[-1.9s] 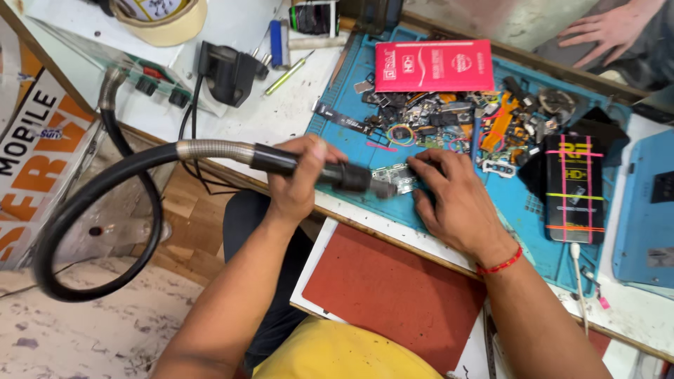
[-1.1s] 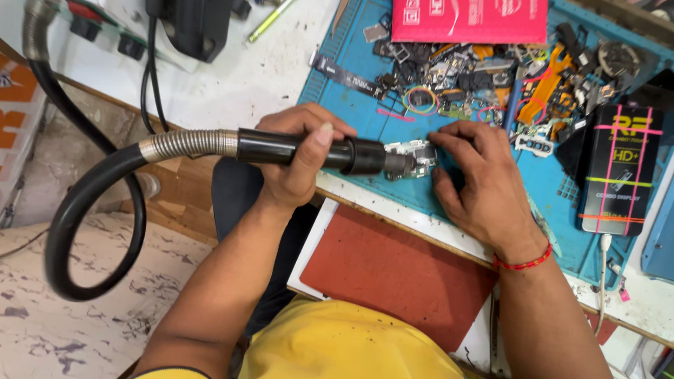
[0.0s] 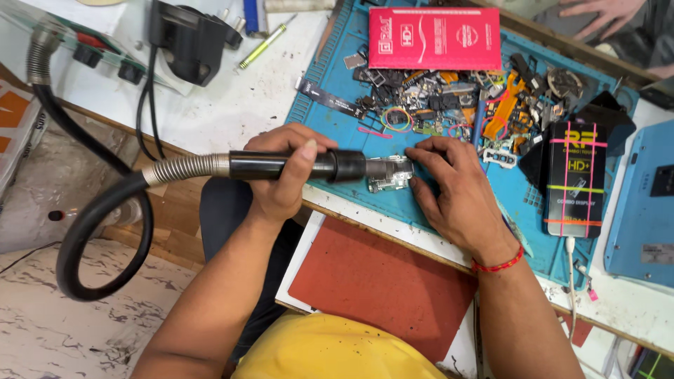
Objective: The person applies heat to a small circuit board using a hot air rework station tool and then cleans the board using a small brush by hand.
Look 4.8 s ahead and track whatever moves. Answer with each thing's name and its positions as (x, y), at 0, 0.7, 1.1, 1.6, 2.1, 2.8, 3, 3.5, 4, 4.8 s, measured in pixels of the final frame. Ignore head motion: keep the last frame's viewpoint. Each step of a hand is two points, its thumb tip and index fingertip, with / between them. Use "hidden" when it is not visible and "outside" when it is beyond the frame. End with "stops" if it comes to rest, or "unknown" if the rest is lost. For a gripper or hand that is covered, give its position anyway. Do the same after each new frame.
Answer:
black hot air gun handpiece: (305, 166) (302, 165) (313, 174) (306, 165) (308, 169) (319, 175) (316, 169) (315, 166) (307, 157) (316, 158)
small green circuit board: (390, 174) (390, 174) (390, 174) (390, 174) (390, 174) (405, 164) (403, 167) (403, 164) (402, 176) (403, 170)
left hand: (309, 147)/(313, 158) (306, 144)/(316, 153) (322, 158)/(325, 167) (316, 153)/(320, 162) (314, 153)/(320, 159) (321, 156)/(322, 161) (319, 152)/(322, 158) (316, 149)/(320, 153) (314, 140)/(331, 142) (306, 128)/(320, 139)

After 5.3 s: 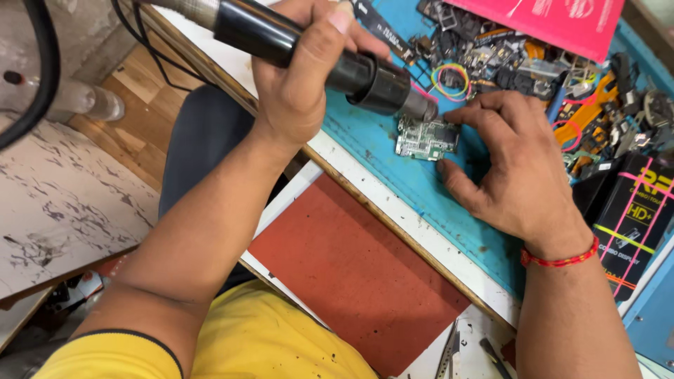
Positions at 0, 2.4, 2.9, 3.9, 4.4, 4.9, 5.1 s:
black hot air gun handpiece: (321, 61) (336, 87) (327, 70) (332, 78) (335, 70) (324, 72) (324, 76)
left hand: (339, 18)/(345, 52) (331, 58)/(339, 63) (338, 42)/(366, 55) (346, 32)/(344, 68) (346, 35)/(352, 66) (332, 21)/(338, 62) (334, 26)/(338, 67)
right hand: (445, 165)/(450, 117) (454, 154)/(461, 126) (457, 153)/(462, 120) (459, 155)/(464, 119) stops

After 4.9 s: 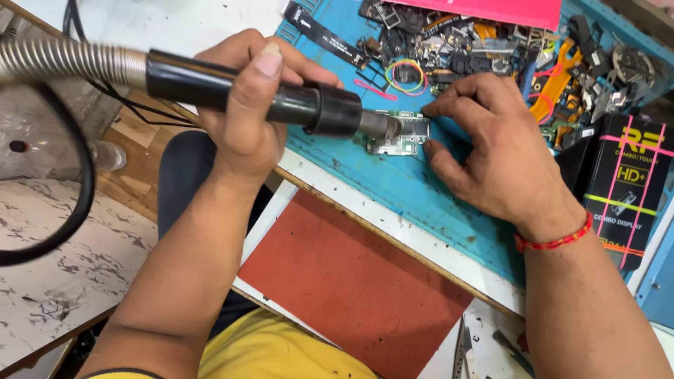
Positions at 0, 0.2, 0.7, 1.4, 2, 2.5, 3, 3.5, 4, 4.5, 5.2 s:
black hot air gun handpiece: (269, 97) (269, 101) (262, 90) (267, 89) (267, 83) (282, 105) (276, 97) (281, 98) (272, 97) (270, 98) (281, 110)
left hand: (261, 51)/(283, 83) (263, 55)/(284, 88) (264, 55)/(285, 88) (267, 54)/(284, 84) (269, 54)/(287, 86) (290, 63)/(293, 99) (273, 58)/(288, 91) (280, 63)/(290, 102) (277, 62)/(296, 93) (264, 54)/(283, 90) (283, 69)/(297, 96)
right hand: (432, 148)/(430, 111) (432, 149)/(429, 112) (432, 149)/(430, 114) (431, 149)/(428, 113) (430, 150)/(428, 115) (428, 150)/(427, 115) (444, 186)/(449, 179) (420, 274)/(414, 254) (430, 159)/(423, 113) (427, 155)/(426, 119) (432, 159)/(428, 120)

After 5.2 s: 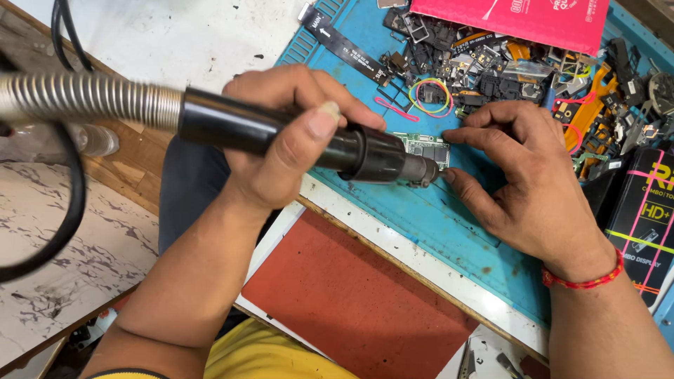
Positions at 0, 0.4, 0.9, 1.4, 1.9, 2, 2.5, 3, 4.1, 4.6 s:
black hot air gun handpiece: (305, 140) (301, 130) (303, 135) (303, 126) (304, 138) (303, 130) (302, 124) (308, 143) (302, 135) (303, 128)
left hand: (314, 102)/(321, 119) (318, 102)/(316, 123) (312, 96)/(319, 116) (314, 104)/(317, 117) (314, 110)/(317, 125) (313, 105)/(319, 119) (317, 111)/(319, 131) (322, 115)/(321, 127) (294, 93)/(310, 119) (296, 87)/(314, 111)

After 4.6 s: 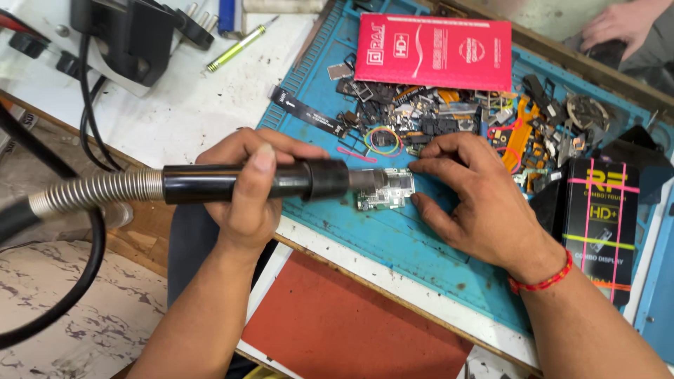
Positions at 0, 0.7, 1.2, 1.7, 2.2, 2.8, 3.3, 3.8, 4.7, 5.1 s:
black hot air gun handpiece: (272, 181) (260, 168) (265, 185) (256, 167) (258, 172) (267, 181) (273, 186) (273, 181) (254, 175) (265, 181)
left hand: (260, 152)/(282, 166) (251, 144)/(276, 162) (252, 153)/(275, 174) (241, 141)/(264, 161) (251, 153)/(272, 169) (265, 155)/(279, 168) (272, 164)/(282, 176) (278, 166)/(291, 176) (253, 157)/(272, 176) (267, 156)/(279, 168)
right hand: (418, 201)/(413, 169) (410, 209)/(407, 160) (408, 213)/(407, 169) (407, 214)/(403, 169) (410, 216)/(404, 170) (415, 209)/(409, 172) (416, 207)/(410, 171) (416, 208)/(410, 172) (419, 207)/(415, 172) (408, 216)/(408, 170)

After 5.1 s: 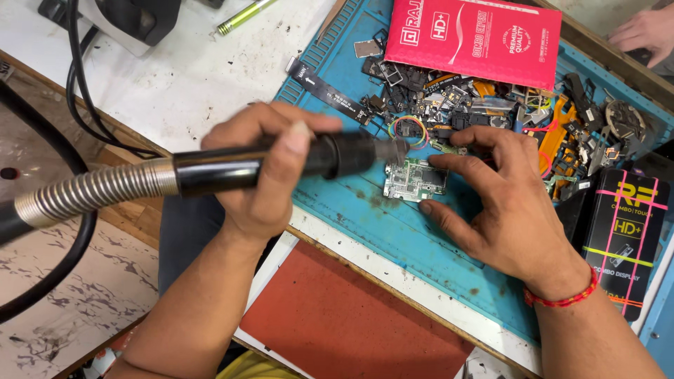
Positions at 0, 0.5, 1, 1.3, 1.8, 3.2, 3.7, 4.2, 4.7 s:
black hot air gun handpiece: (289, 161) (282, 162) (283, 175) (275, 156) (274, 165) (267, 195) (273, 186) (326, 120) (379, 34)
left hand: (296, 134)/(302, 148) (286, 135)/(294, 154) (285, 142)/(296, 156) (284, 138)/(295, 155) (284, 148)/(291, 159) (260, 168)/(277, 176) (267, 164)/(284, 174) (381, 122)/(396, 107) (462, 61)/(415, 82)
right hand: (429, 209)/(436, 160) (434, 205)/(440, 158) (438, 206)/(440, 157) (439, 204)/(441, 157) (436, 207)/(439, 160) (435, 211)/(432, 168) (432, 212)/(432, 169) (434, 214)/(434, 174) (433, 211)/(443, 164)

